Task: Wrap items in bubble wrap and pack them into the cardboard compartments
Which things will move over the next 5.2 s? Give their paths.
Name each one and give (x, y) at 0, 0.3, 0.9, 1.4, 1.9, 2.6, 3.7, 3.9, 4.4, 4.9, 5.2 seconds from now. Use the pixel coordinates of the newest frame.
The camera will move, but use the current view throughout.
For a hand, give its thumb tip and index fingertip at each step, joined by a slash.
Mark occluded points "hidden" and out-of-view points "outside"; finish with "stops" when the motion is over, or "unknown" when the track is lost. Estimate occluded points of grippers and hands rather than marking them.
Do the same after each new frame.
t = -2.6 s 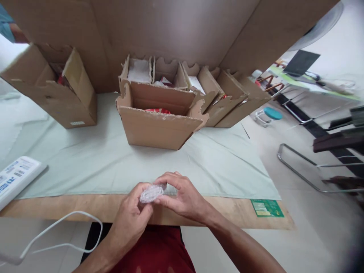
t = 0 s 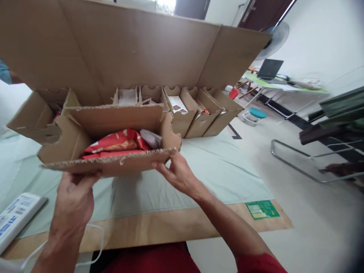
cardboard box with red snack bags and a dark barcode: (114, 142) (153, 149) (78, 165) (78, 151) (96, 121) (92, 115) stops
cardboard box with snack packets and a white label: (40, 118) (40, 118) (40, 118) (40, 118) (40, 118) (40, 118) (139, 164) (141, 162) (140, 139) stops
folded bubble wrap sheet: (151, 138) (178, 147) (106, 142) (92, 135) (100, 110) (98, 105) stops
left hand: (107, 169)/(94, 158) (125, 170)/(116, 157) (101, 211)/(74, 195) (114, 199)/(85, 183) (124, 150)/(103, 138) (130, 202)/(129, 187) (119, 194)/(106, 182) (121, 187)/(114, 177) (124, 169)/(118, 158) (142, 201)/(138, 184) (145, 200)/(143, 181)
right hand: (154, 159)/(155, 152) (174, 167)/(177, 168) (118, 150)/(114, 128) (115, 148)/(109, 132) (125, 158)/(119, 152) (97, 148)/(87, 134) (180, 162)/(177, 147) (172, 179)/(170, 170) (169, 163)/(167, 158) (80, 172)/(71, 173) (44, 154)/(41, 156)

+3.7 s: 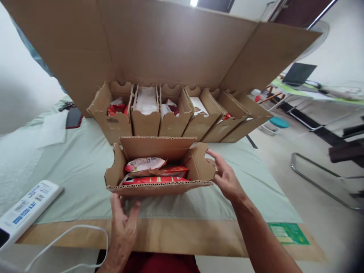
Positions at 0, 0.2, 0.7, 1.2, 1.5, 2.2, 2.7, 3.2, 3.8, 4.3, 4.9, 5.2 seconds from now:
cardboard box with snack packets and a white label: (159, 168) (160, 165) (158, 141) stops
folded bubble wrap sheet: (54, 129) (54, 129) (54, 129) (54, 129) (54, 129) (41, 137) (170, 179) (171, 183) (173, 214) (168, 214) (167, 209) (171, 206)
left hand: (133, 196)/(120, 181) (135, 189)/(128, 176) (138, 169)/(131, 157) (154, 205)/(150, 186) (156, 204)/(156, 184) (150, 203)/(150, 186) (142, 205)/(146, 200) (150, 179)/(147, 173) (134, 225)/(141, 222) (138, 200)/(141, 188) (164, 201)/(164, 183) (156, 203)/(150, 182)
right hand: (202, 170)/(197, 153) (189, 187)/(186, 176) (184, 168)/(182, 163) (95, 167)/(86, 167) (62, 145)/(59, 147) (60, 158)/(52, 151) (200, 190)/(197, 185) (193, 180)/(191, 180) (203, 241)/(200, 231) (194, 190)/(188, 184) (170, 200)/(168, 181) (189, 198)/(191, 179)

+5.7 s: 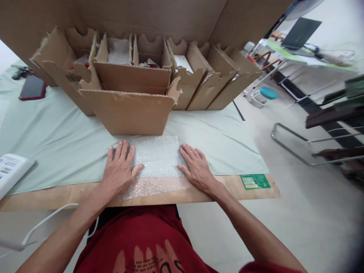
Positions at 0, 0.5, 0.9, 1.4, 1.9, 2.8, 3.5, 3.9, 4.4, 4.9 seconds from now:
folded bubble wrap sheet: (155, 167) (152, 168) (154, 162) (154, 160) (151, 160) (150, 181) (146, 167) (145, 165) (145, 165) (144, 161)
left hand: (141, 163)/(135, 146) (141, 207)/(143, 170) (132, 169)/(132, 164) (130, 166)/(128, 156) (125, 166)/(119, 153) (130, 181)/(145, 166) (137, 182)/(137, 172) (134, 179)/(135, 167) (139, 188)/(140, 180) (135, 167)/(134, 159)
right hand: (176, 165)/(174, 149) (184, 178)/(177, 178) (190, 165)/(183, 155) (181, 164)/(180, 147) (174, 155)/(175, 142) (157, 203)/(152, 194) (158, 175)/(158, 157) (158, 173)/(156, 157) (158, 177)/(152, 176) (155, 176)/(149, 169)

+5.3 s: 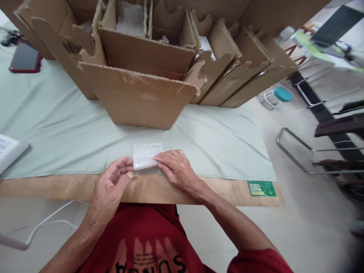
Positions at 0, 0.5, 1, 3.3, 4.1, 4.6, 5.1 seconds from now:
cardboard box with snack packets and a white label: (142, 83) (142, 83) (142, 83) (113, 74) hidden (2, 111) hidden
folded bubble wrap sheet: (147, 156) (141, 169) (171, 165) (162, 91) (126, 83) (86, 122) (59, 93)
left hand: (134, 170)/(128, 160) (138, 169)/(127, 153) (164, 167)/(167, 135) (69, 111)/(69, 91) (40, 133)/(15, 107) unknown
right hand: (158, 163)/(153, 161) (155, 173)/(151, 169) (174, 163)/(172, 163) (165, 124)/(178, 83) (148, 120)/(155, 74) (112, 180)/(106, 139) (86, 128)/(79, 106)

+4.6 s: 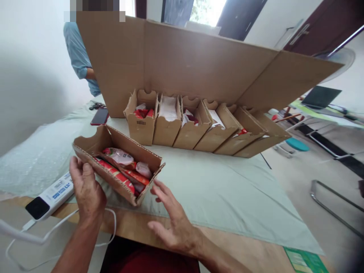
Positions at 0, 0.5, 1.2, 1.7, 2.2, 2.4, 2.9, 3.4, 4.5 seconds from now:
cardboard box with snack packets and a white label: (118, 165) (112, 139) (112, 116) stops
folded bubble wrap sheet: (143, 169) (126, 146) (121, 111) hidden hidden hidden hidden hidden hidden
right hand: (153, 219)/(157, 183) (133, 169)/(132, 153) (127, 167)/(127, 150) (126, 167)/(123, 155) (215, 225)/(204, 220) (281, 149)/(270, 148) (264, 136)/(263, 138) unknown

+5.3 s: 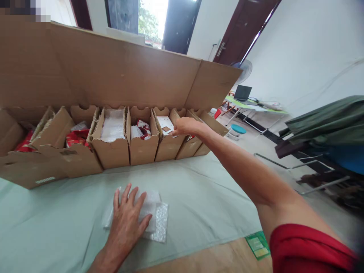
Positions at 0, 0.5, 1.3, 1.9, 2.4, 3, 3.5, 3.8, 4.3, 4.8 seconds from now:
folded bubble wrap sheet: (80, 127) (80, 127) (80, 127) (80, 127) (80, 127) (80, 127) (85, 153) (88, 172) (117, 213) (112, 210)
folded bubble wrap sheet: hidden hidden hidden (41, 134) (41, 134) (41, 134) (41, 134) (41, 134) (44, 138) (17, 125)
folded bubble wrap sheet: (134, 211) (127, 221) (97, 216) (85, 225) (88, 219) (97, 210) (93, 206) (67, 222) (104, 203) (97, 200)
folded bubble wrap sheet: hidden (177, 128) (134, 209) (126, 214) hidden hidden hidden hidden hidden hidden
folded bubble wrap sheet: (135, 132) (135, 132) (139, 132) (132, 204) (132, 207) hidden hidden hidden hidden hidden
folded bubble wrap sheet: (113, 125) (113, 125) (113, 125) (113, 125) (107, 124) (117, 205) stops
left hand: (143, 209)/(146, 195) (126, 213)/(130, 208) (124, 218)/(127, 201) (122, 218)/(118, 199) (118, 216)/(112, 197) (103, 228)/(119, 208) (105, 224)/(107, 205) (99, 231)/(52, 227) (129, 226)/(126, 204) (126, 228)/(122, 206)
right hand: (172, 135)/(174, 133) (186, 124)/(185, 128) (136, 127)/(133, 127) (117, 158)/(119, 158) (115, 118)/(116, 121) (84, 135)/(88, 140) unknown

